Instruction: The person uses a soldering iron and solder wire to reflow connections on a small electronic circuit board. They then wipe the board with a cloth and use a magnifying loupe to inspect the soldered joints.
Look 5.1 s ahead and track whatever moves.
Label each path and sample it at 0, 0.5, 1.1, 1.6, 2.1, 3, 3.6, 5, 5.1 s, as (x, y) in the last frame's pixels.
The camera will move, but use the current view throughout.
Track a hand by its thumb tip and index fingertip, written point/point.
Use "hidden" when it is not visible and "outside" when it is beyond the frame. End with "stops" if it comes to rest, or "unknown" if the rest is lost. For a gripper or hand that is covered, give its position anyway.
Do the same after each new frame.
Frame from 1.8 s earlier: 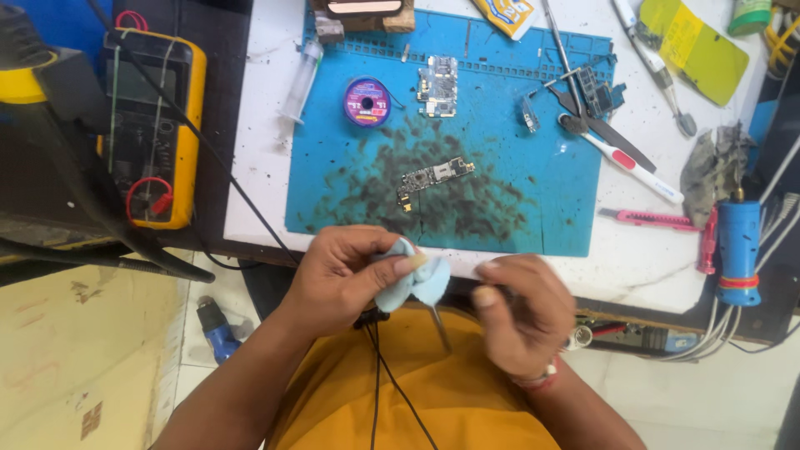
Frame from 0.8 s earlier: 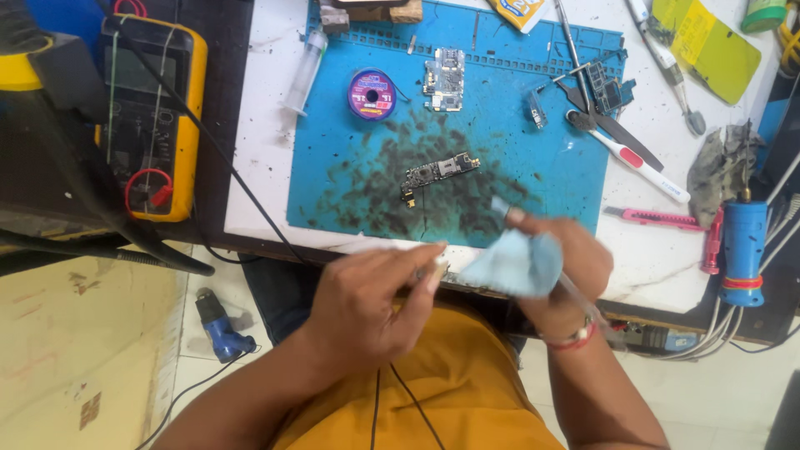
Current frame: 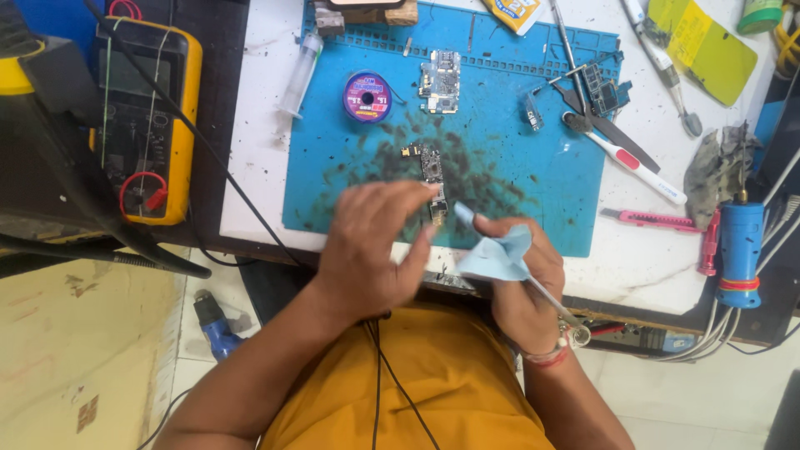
light blue cleaning cloth: (495, 254) (436, 303) (448, 308) (450, 276) (466, 291) (447, 187) (448, 183) (443, 193) (442, 197)
metal tweezers: (540, 290) (478, 320) hidden hidden hidden hidden hidden hidden hidden
narrow black circuit board: (432, 180) (434, 184) (434, 184) (434, 184) (434, 184) (433, 191) (434, 192) (436, 196) (434, 198)
left hand: (430, 231)/(429, 186) (442, 265)/(461, 259) (445, 292)/(445, 285) (434, 306)/(446, 276) (460, 335)/(456, 322) (436, 233)/(432, 165) stops
right hand: (489, 257)/(478, 230) (457, 282)/(455, 258) (468, 294)/(446, 261) (463, 300)/(452, 253) (484, 275)/(470, 253) (471, 201)/(461, 190) (471, 201)/(458, 191) (471, 208)/(452, 195) (476, 209)/(454, 196)

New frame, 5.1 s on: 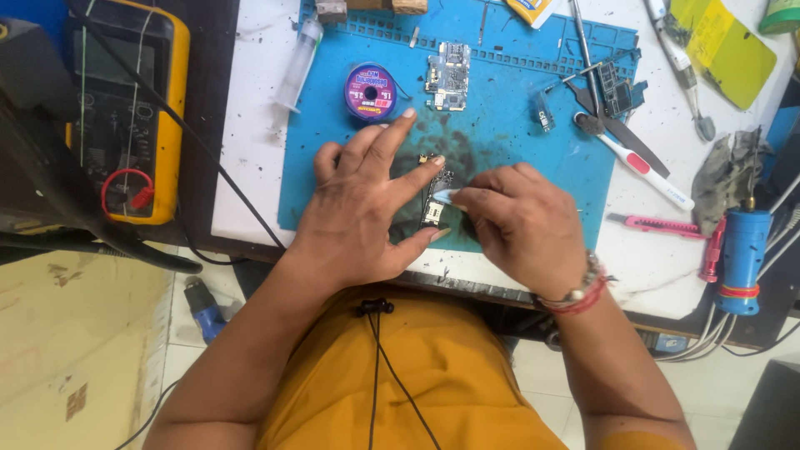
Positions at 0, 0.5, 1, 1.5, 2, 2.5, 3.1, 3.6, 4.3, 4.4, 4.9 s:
light blue cleaning cloth: (444, 196) (446, 183) (442, 195) (452, 186) (451, 186) (450, 186) (468, 183) (449, 256) (484, 220) (476, 215) (450, 195)
left hand: (437, 236)/(437, 165) (437, 237)/(438, 164) (437, 235)/(437, 164) (436, 234)/(438, 163) (437, 234)/(437, 162) (436, 232)/(436, 162) (445, 232)/(423, 150) (434, 254)/(456, 230) (404, 212)/(434, 163) (410, 210)/(427, 168) (421, 207)/(421, 180)
right hand: (479, 209)/(457, 196) (472, 202)/(456, 191) (470, 201)/(453, 190) (474, 199)/(459, 190) (476, 200)/(464, 191) (474, 197)/(463, 186) (487, 195)/(485, 185) (463, 256)/(466, 246) (495, 232)/(501, 217) (492, 229)/(497, 218) (478, 221)/(467, 200)

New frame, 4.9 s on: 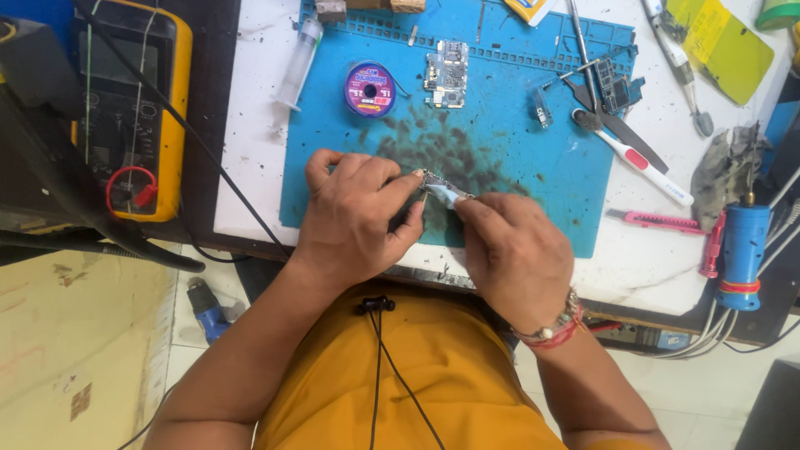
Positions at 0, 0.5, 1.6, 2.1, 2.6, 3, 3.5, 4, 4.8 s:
left hand: (419, 207)/(418, 181) (417, 206)/(417, 182) (423, 227)/(423, 204) stops

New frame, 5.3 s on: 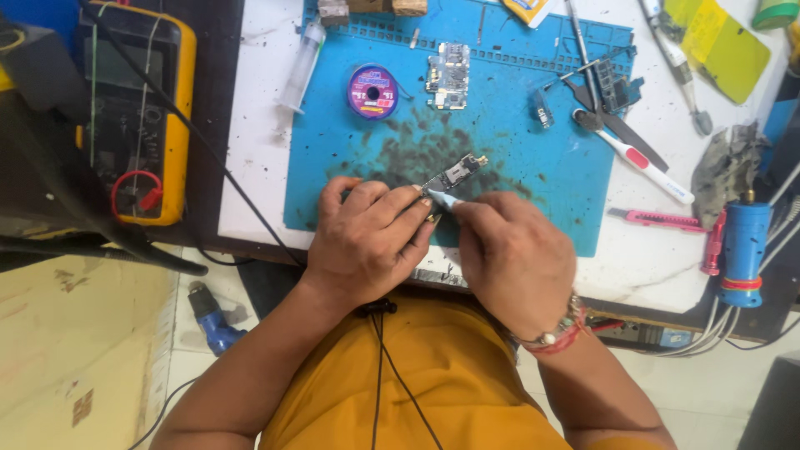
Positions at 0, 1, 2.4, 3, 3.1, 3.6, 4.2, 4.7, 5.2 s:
light blue cleaning cloth: (445, 199) (448, 189) (446, 192) (448, 197) (453, 188) (449, 196) (449, 198) (541, 158) (549, 171)
left hand: (429, 222)/(426, 203) (426, 220)/(425, 200) (427, 221)/(427, 203) (429, 221)/(427, 203) (429, 220)/(427, 203) (427, 220)/(426, 204) (429, 219)/(426, 202) (423, 212)/(406, 155) (433, 173)/(417, 120)
right hand: (466, 221)/(457, 205) (473, 215)/(461, 201) (475, 210)/(462, 200) (477, 214)/(466, 202) (476, 215)/(463, 201) (476, 220)/(464, 204) (479, 213)/(470, 200) (551, 195)/(556, 174) (568, 299)/(568, 279)

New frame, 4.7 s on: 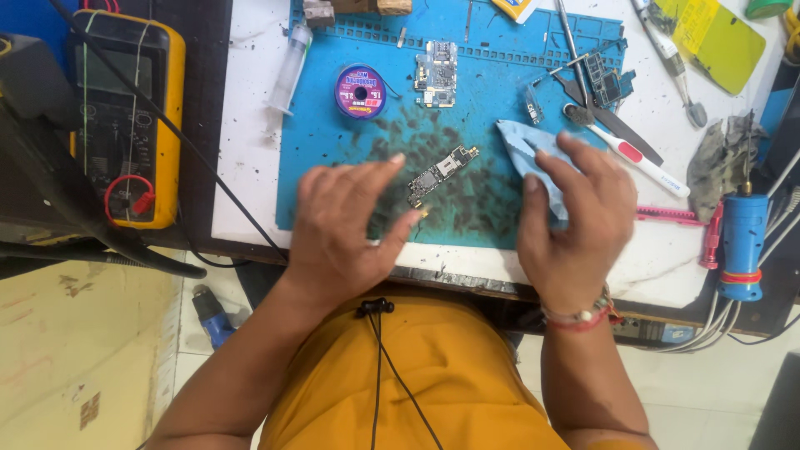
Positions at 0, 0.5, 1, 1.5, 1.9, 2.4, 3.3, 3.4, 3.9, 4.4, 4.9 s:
light blue cleaning cloth: (531, 156) (539, 171) stops
left hand: (416, 212)/(396, 157) (425, 174)/(407, 123) (431, 216)/(431, 183) (433, 217)/(427, 183) (431, 215)/(429, 181) (430, 216)/(424, 181) (428, 214)/(423, 179) (428, 214)/(425, 181) (431, 216)/(426, 183) (430, 216)/(426, 181) (436, 223)/(415, 180)
right hand: (541, 192)/(545, 171) (561, 295)/(561, 276) (570, 313)/(557, 293) (577, 320)/(547, 298) (578, 337)/(536, 311) (538, 422)/(477, 373) (475, 443)/(443, 357) (468, 444)/(441, 355) (454, 400)/(450, 337) (472, 345)/(487, 349) (565, 324)/(594, 340)

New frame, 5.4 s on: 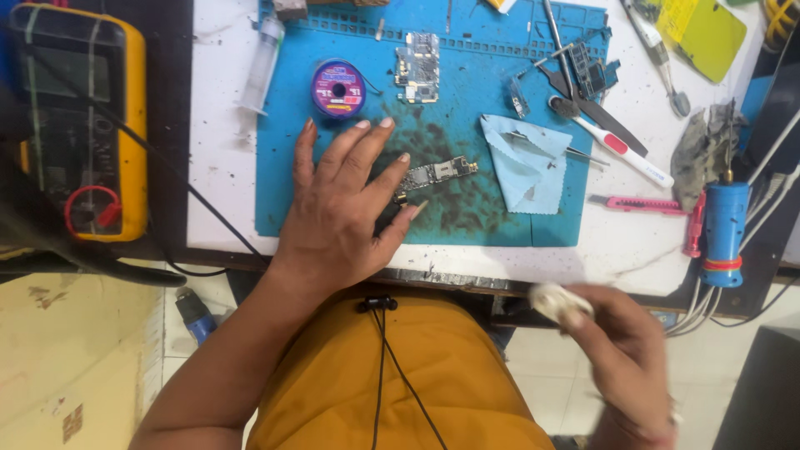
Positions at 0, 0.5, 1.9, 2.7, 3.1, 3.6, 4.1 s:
white magnifying loupe: (560, 304) (458, 215) (417, 197) stops
left hand: (414, 214)/(402, 166) (408, 218)/(398, 170) (396, 219)/(393, 174) stops
right hand: (564, 317)/(562, 291) (464, 213)/(495, 189) (420, 219)/(440, 187) stops

